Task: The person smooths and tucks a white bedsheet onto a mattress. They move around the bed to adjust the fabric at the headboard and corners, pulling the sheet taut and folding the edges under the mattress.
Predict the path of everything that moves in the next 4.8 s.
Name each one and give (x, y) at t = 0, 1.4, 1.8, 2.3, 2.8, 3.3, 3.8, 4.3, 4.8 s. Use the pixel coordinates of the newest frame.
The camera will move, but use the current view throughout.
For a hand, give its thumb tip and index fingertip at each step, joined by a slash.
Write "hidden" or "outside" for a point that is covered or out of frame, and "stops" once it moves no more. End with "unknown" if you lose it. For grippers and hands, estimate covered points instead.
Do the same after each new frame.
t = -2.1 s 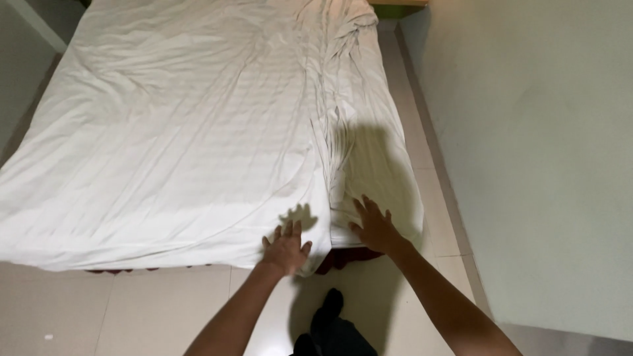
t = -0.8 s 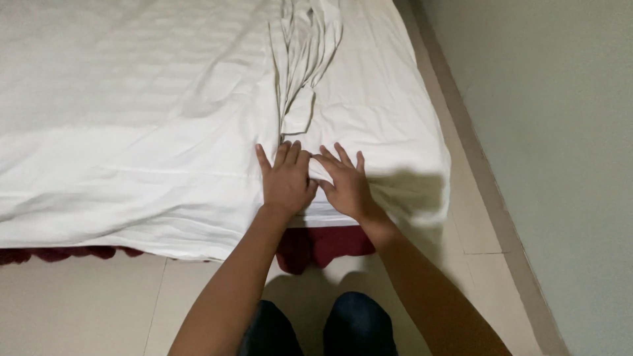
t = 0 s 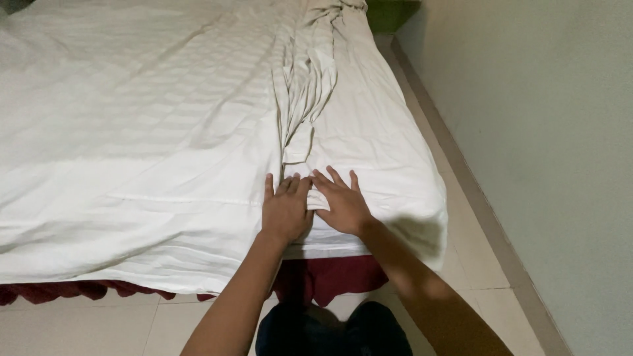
white striped bedsheet: (193, 89) (185, 101) (162, 117) (161, 124) (182, 121) (194, 112) (185, 110) (189, 89) (187, 95)
left hand: (308, 206)/(305, 183) (280, 186)/(256, 158) (258, 210)/(243, 182) (247, 226)/(222, 198) (258, 224)/(230, 203) (264, 221)/(238, 203) (258, 222)/(233, 202) (254, 227)/(225, 215) (271, 222)/(243, 210)
right hand: (318, 213)/(311, 178) (309, 188)/(311, 156) (269, 188)/(233, 166) (261, 196)/(246, 191) (274, 189)/(252, 179) (281, 186)/(256, 182) (284, 184)/(258, 179) (284, 181)/(261, 179) (291, 169)/(271, 171)

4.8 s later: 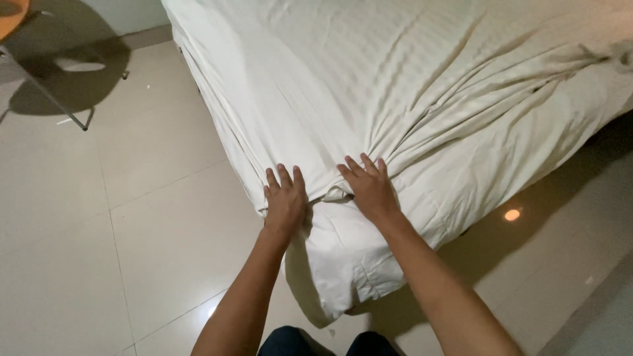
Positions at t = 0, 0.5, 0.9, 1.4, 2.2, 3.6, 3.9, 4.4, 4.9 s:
white striped bedsheet: (381, 59) (371, 67) (374, 70) (371, 77) (348, 83) (349, 84) (342, 84) (338, 89) (333, 92)
left hand: (301, 197)/(293, 169) (305, 214)/(293, 179) (337, 205)/(337, 168) (350, 221)/(353, 191) (300, 239)/(294, 208) (299, 224)/(291, 197) (302, 241)/(301, 209) (299, 279)/(300, 240) (349, 253)/(333, 202)
right hand: (358, 181)/(342, 165) (362, 196)/(341, 171) (379, 192)/(364, 168) (379, 199)/(364, 187) (347, 230)/(320, 204) (329, 197)/(297, 167) (334, 201)/(316, 184) (343, 241)/(327, 225) (363, 223)/(337, 189)

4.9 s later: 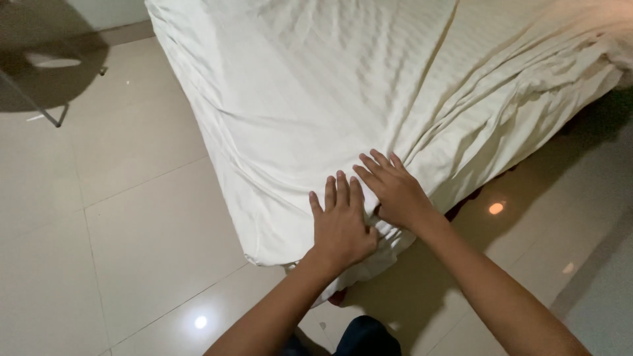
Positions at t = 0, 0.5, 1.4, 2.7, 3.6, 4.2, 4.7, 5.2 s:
white striped bedsheet: (351, 64) (349, 67) (360, 74) (348, 57) (446, 25) (438, 22) (434, 20) (463, 24)
left hand: (368, 229)/(350, 179) (355, 199)/(347, 168) (404, 209)/(389, 155) (407, 231)/(385, 176) (449, 203)/(439, 175) (447, 174)/(441, 144) (459, 168)/(448, 150) (460, 169)/(452, 147)
right hand: (380, 200)/(354, 166) (382, 176)/(361, 156) (425, 184)/(393, 142) (433, 192)/(399, 158) (464, 191)/(453, 170) (485, 158)/(464, 136) (491, 153)/(472, 137) (492, 161)/(478, 145)

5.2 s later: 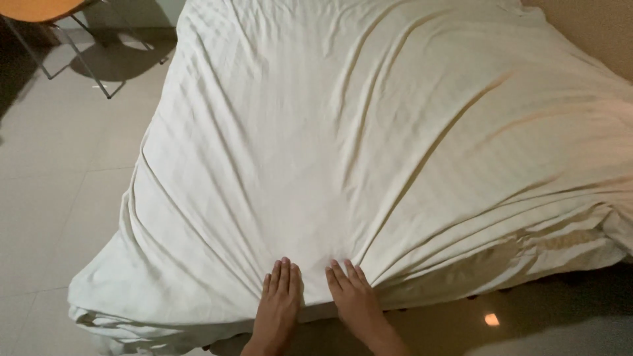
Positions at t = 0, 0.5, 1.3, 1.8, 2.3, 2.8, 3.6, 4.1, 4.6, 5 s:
white striped bedsheet: (346, 133) (342, 128) (366, 143) (367, 142) (399, 133) (411, 134) (407, 145) (441, 169) (483, 158) (509, 155)
left hand: (293, 292)/(292, 265) (331, 287)/(323, 252) (338, 298)/(336, 267) (408, 297)/(402, 273) (408, 288)/(402, 263) (448, 270)/(435, 241) (454, 314)/(448, 292) (512, 299)/(507, 277) (551, 305)/(543, 283) (583, 292)/(574, 265)
right hand: (342, 291)/(332, 268) (371, 282)/(350, 244) (382, 292)/(364, 265) (423, 287)/(412, 263) (432, 292)/(424, 269) (474, 256)/(459, 232) (472, 321)/(464, 301) (552, 274)/(536, 251) (570, 288)/(554, 269) (602, 282)/(583, 265)

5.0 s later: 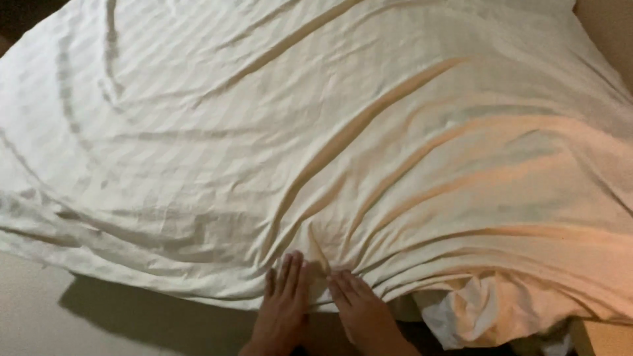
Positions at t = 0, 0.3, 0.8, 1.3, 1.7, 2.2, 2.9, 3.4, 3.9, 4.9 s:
white striped bedsheet: (282, 119) (276, 119) (281, 132) (292, 134) (315, 138) (331, 148) (338, 151) (313, 158) (285, 157) (260, 143)
left hand: (303, 299)/(302, 263) (359, 282)/(355, 245) (349, 338)/(349, 305) outside/(392, 340) outside/(419, 333) outside outside outside/(394, 324) outside/(323, 336) outside/(231, 314)
right hand: (344, 307)/(332, 278) (402, 283)/(389, 236) (393, 348)/(379, 314) outside/(409, 338) outside/(446, 337) outside outside outside/(420, 332) outside/(358, 341) outside/(276, 350)

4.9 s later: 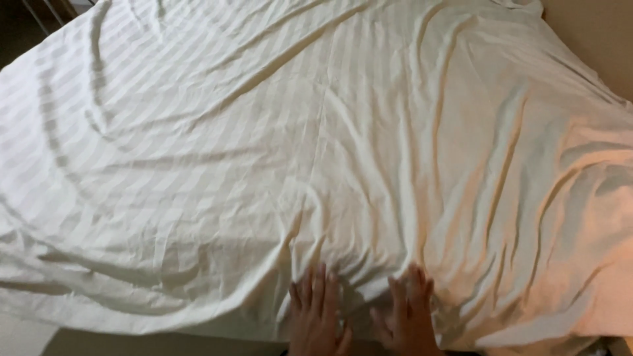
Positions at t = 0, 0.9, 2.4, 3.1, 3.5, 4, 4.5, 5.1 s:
white striped bedsheet: (302, 133) (257, 91) (198, 108) (324, 111) stops
left hand: (349, 323)/(331, 270) (290, 185)/(284, 162) (195, 157)/(185, 137) (303, 91)/(296, 70) outside outside outside outside
right hand: (373, 309)/(395, 278) (297, 190)/(304, 167) (205, 159)/(222, 138) (366, 102)/(388, 86) outside outside outside outside

